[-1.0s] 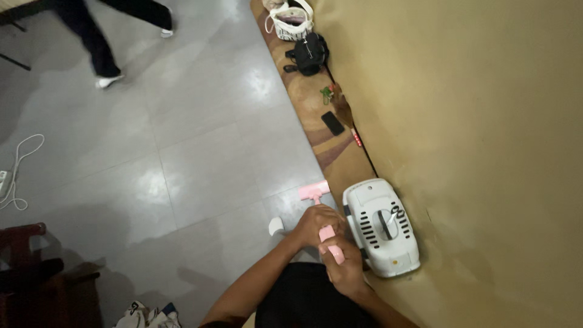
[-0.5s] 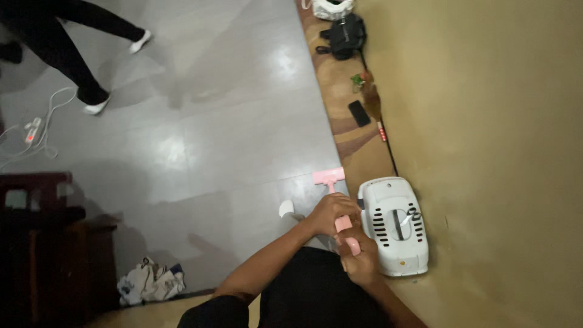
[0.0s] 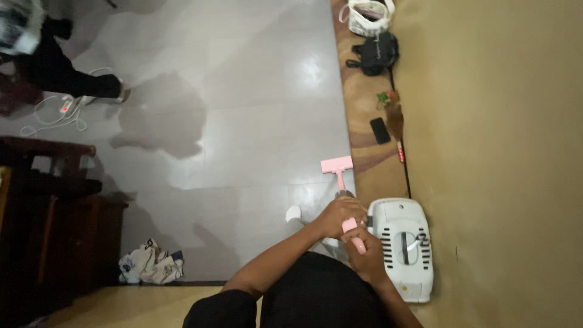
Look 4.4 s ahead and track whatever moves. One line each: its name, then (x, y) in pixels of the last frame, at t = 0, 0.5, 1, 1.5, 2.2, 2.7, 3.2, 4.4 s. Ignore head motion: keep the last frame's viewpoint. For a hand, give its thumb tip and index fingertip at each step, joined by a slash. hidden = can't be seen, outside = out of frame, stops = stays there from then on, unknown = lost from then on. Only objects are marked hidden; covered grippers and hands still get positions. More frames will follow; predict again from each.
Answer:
pink stick vacuum cleaner: (348, 223) (343, 218) (343, 218) (346, 220) (349, 217) (348, 185) (334, 113) outside
left hand: (356, 236)/(361, 221) (350, 232)/(355, 215) (353, 232)/(354, 215) (356, 233)/(356, 218) (357, 232)/(360, 216) (353, 199)/(359, 187) (342, 123)/(344, 115) outside
right hand: (347, 240)/(345, 241) (341, 231)/(341, 233) (340, 231)/(342, 235) (344, 234)/(344, 237) (345, 232)/(346, 233) (344, 197)/(343, 198) (328, 123)/(329, 126) outside

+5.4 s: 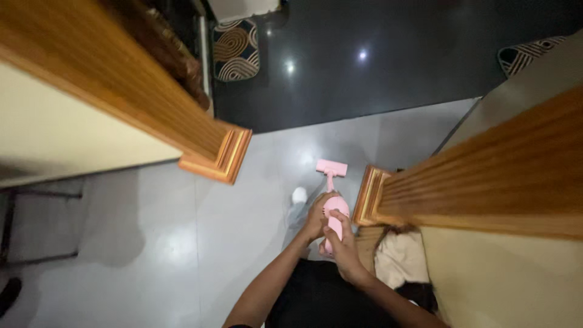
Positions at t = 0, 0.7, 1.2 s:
pink stick vacuum cleaner: (335, 206) (370, 66) (423, 17)
left hand: (340, 219)/(336, 199) (366, 81)/(371, 65) (416, 29)/(425, 20)
right hand: (325, 230)/(329, 215) (361, 68)/(363, 63) (417, 15)/(420, 10)

